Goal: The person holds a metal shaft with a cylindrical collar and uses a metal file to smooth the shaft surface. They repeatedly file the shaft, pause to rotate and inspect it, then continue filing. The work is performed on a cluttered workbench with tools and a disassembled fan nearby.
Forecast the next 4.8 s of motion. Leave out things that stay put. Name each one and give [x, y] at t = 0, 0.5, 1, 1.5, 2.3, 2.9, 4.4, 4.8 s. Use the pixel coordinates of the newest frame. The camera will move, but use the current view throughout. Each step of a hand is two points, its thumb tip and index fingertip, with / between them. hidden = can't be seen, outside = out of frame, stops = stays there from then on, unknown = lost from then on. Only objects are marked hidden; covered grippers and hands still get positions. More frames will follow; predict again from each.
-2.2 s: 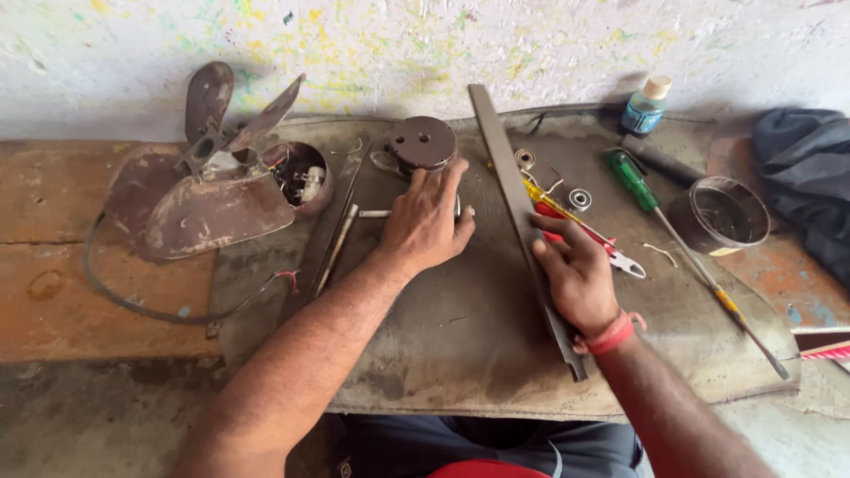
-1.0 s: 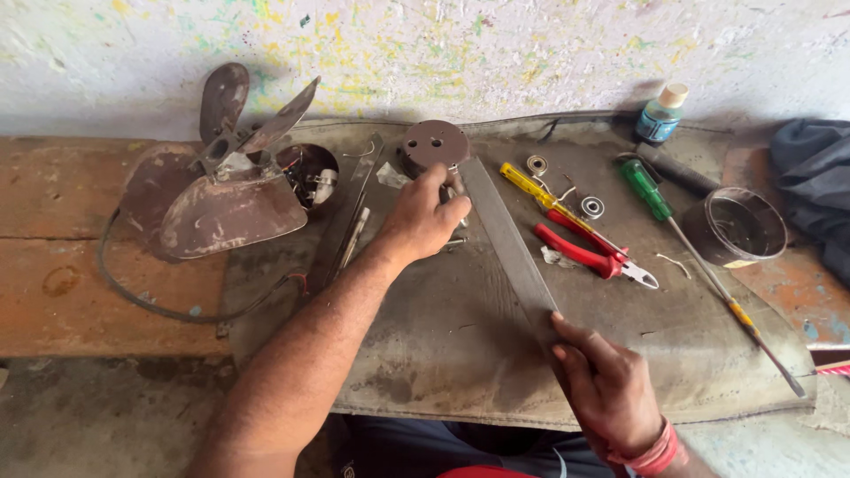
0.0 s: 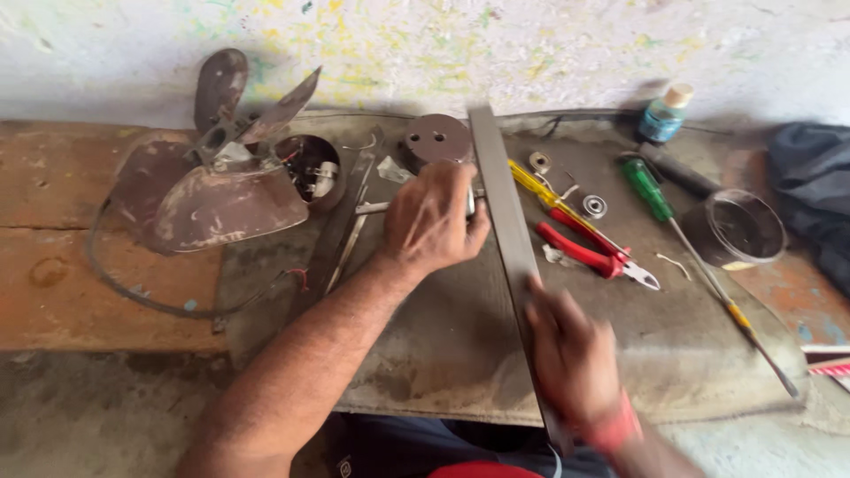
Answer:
long flat metal file: [521, 272] [526, 207] [536, 244] [537, 246] [486, 183] [502, 216] [532, 248] [542, 292]
metal shaft with cylindrical rotor: [438, 203] [444, 204] [425, 209] [430, 206] [447, 190] [449, 189] [431, 209] [438, 204]
left hand: [479, 199]/[470, 174] [489, 208]/[479, 186] [477, 195]/[457, 175] [466, 198]/[448, 176] [464, 188]/[460, 182] [470, 190]/[464, 180] [467, 202]/[446, 180] [471, 196]/[454, 176]
right hand: [536, 311]/[534, 283] [543, 220]/[538, 197] [556, 273]/[554, 245] [557, 284]/[556, 252] [509, 231]/[510, 204] [522, 263]/[520, 231] [548, 276]/[547, 244] [569, 332]/[565, 301]

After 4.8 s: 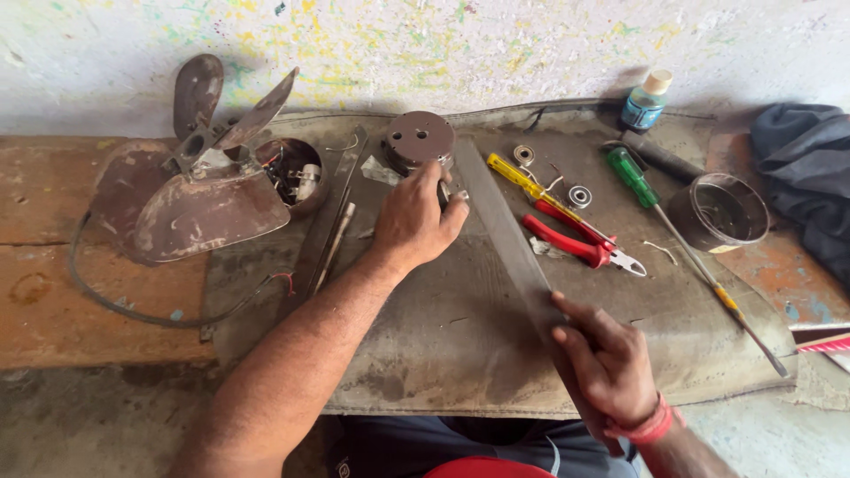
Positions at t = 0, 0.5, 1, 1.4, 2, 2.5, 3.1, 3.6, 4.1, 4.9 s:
long flat metal file: [535, 292] [467, 194] [509, 227] [546, 287] [515, 289] [529, 279] [465, 179] [495, 218] [641, 239] [626, 202]
metal shaft with cylindrical rotor: [429, 207] [428, 187] [437, 209] [439, 195] [441, 197] [430, 192] [429, 195] [430, 213] [421, 201] [420, 203]
left hand: [462, 198]/[444, 179] [446, 187]/[436, 173] [480, 228]/[487, 196] [462, 191]/[443, 152] [464, 189]/[448, 150] [452, 178]/[428, 143] [456, 194]/[436, 147] [485, 211]/[480, 157] [464, 196]/[463, 184] [481, 194]/[454, 195]
right hand: [564, 331]/[559, 300] [492, 232]/[489, 202] [506, 201]/[503, 183] [572, 326]/[575, 290] [546, 320]/[544, 300] [559, 315]/[564, 277] [490, 209]/[492, 181] [506, 213]/[508, 195] [646, 246]/[654, 218] [604, 141]/[608, 127]

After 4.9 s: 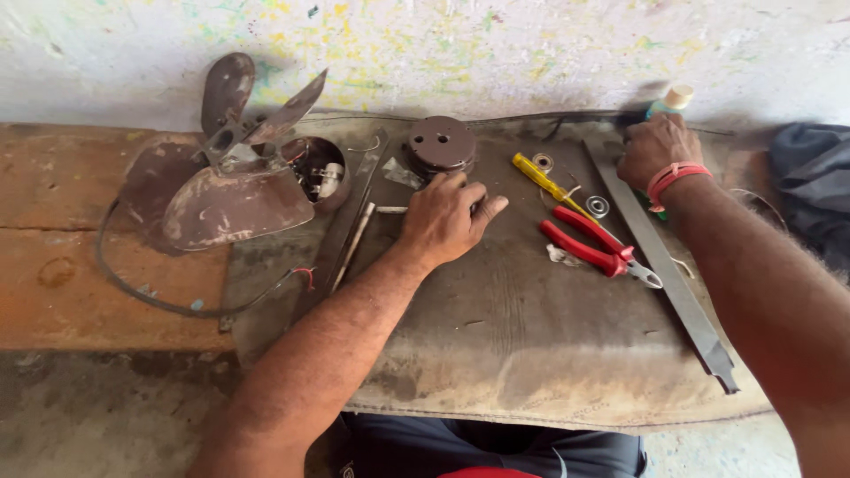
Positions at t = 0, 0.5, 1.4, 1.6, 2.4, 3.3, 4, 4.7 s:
metal shaft with cylindrical rotor: [441, 210] [446, 211] [446, 178] [453, 173] [454, 108] [468, 120] [473, 114] [464, 129]
small dark piece of sandpaper: hidden [515, 170] [494, 184] [494, 209] hidden hidden [480, 190] [479, 191]
left hand: [502, 204]/[475, 204] [472, 243]/[466, 188] [468, 213]/[482, 155] [471, 196]/[496, 163] [493, 111]/[478, 102] [515, 124]/[489, 106] [514, 136]/[493, 101] [502, 149]/[466, 124]
right hand: [625, 158]/[630, 144] [516, 167]/[515, 161] [485, 193]/[485, 186] [492, 200]/[482, 203] [466, 161]/[473, 156] [475, 170]/[478, 176] [484, 168]/[481, 192] [480, 175]/[481, 186]

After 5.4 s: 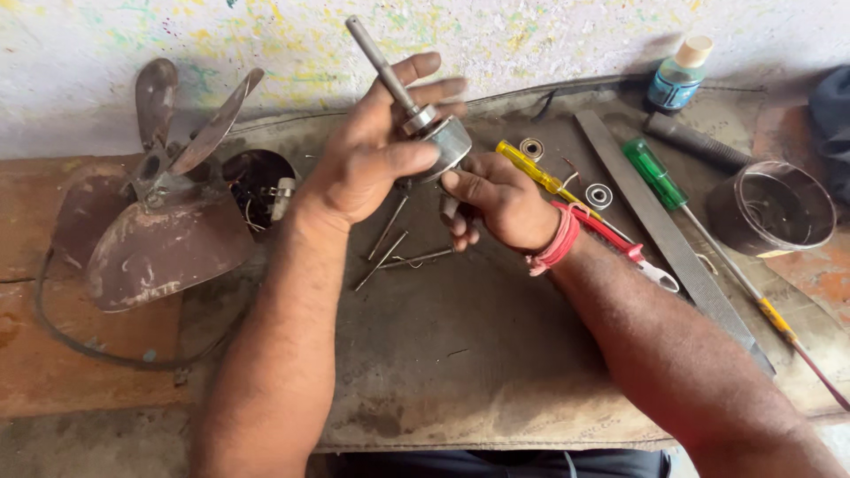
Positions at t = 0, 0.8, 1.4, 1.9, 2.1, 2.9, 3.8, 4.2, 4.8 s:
left hand: [460, 151]/[440, 87] [463, 137]/[420, 100] [413, 171]/[423, 62] [433, 161]/[429, 77] [452, 133]/[409, 116] [439, 165]/[447, 84] [433, 162]/[437, 73] [409, 172]/[422, 64] [463, 136]/[411, 80]
right hand: [452, 177]/[455, 203] [444, 173]/[449, 179] [443, 178]/[447, 203] [445, 179]/[452, 205] [444, 175]/[448, 175] [443, 182]/[446, 198] [445, 180]/[447, 199] [448, 179]/[452, 202] [445, 185]/[450, 193]

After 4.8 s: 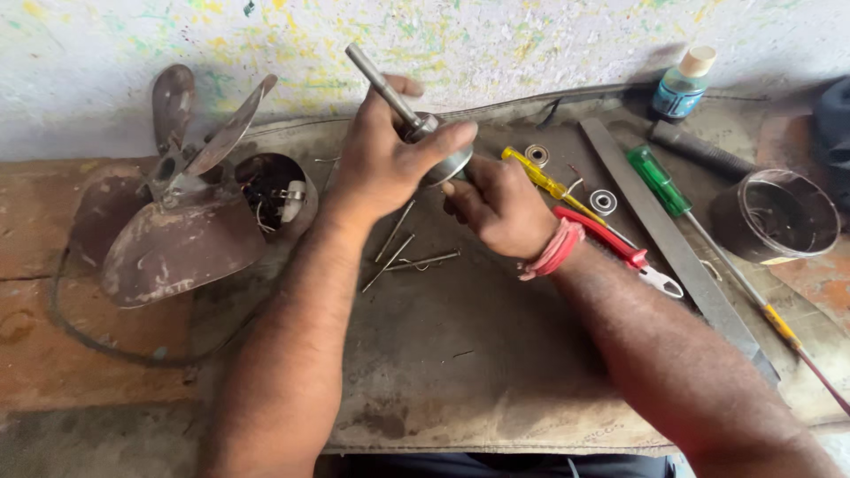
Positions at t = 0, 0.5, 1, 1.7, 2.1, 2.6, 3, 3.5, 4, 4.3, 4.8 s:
metal shaft with cylindrical rotor: [420, 129] [419, 123] [418, 118] [428, 118] [429, 116] [396, 114] [399, 111] [403, 115] [407, 119] [403, 115] [413, 120]
small dark piece of sandpaper: hidden hidden hidden [463, 200] [466, 198] [497, 114] [504, 133] [477, 147] [479, 155] [453, 168] [460, 184]
left hand: [468, 132]/[417, 75] [464, 137]/[408, 94] [454, 132]/[417, 112] [431, 164]/[444, 71] [426, 165]/[440, 59] [424, 87]/[420, 109] [425, 82]/[423, 111] [434, 85]/[423, 112] [445, 97]/[425, 129] [437, 92]/[423, 119] [459, 109]/[424, 117]
right hand: [449, 180]/[454, 189] [451, 182]/[461, 184] [456, 177]/[458, 171] [457, 172]/[458, 193] [460, 173]/[460, 196] [506, 131]/[491, 114] [516, 134]/[508, 116] [494, 146]/[481, 135] [474, 151]/[478, 143] [508, 130]/[481, 133] [461, 162]/[455, 167]

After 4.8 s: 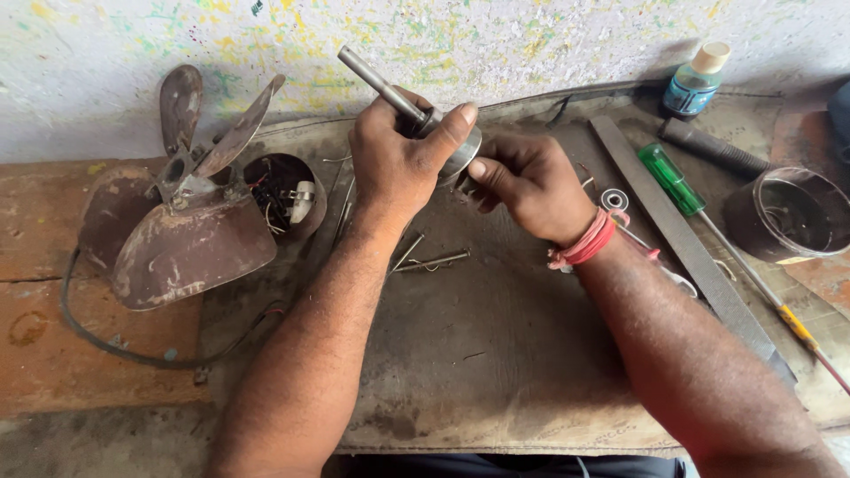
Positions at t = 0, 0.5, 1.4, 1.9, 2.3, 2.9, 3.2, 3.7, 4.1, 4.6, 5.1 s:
metal shaft with cylindrical rotor: [422, 125] [435, 130] [438, 122] [431, 136] [434, 127] [434, 128] [428, 132] [429, 153] [431, 147] [430, 144] [433, 137]
small dark piece of sandpaper: [470, 189] [473, 192] [477, 198] [466, 208] hidden hidden hidden [469, 219] [467, 217] [469, 206] hidden
left hand: [470, 113]/[434, 121] [480, 123]/[449, 132] [425, 183]/[454, 83] [429, 179]/[454, 104] [478, 136]/[442, 104] [446, 162]/[451, 77] [469, 136]/[429, 121] [424, 206]/[456, 119] [424, 184]/[447, 108] [434, 158]/[463, 87] [478, 181]/[456, 75]
right hand: [471, 167]/[464, 171] [474, 176]/[475, 194] [474, 172]/[475, 193] [460, 192]/[464, 209] [463, 175]/[478, 173] [465, 185]/[472, 200] [456, 189]/[463, 187] [468, 207]/[471, 216] [464, 202]/[468, 213] [464, 192]/[466, 208] [465, 192]/[469, 188]

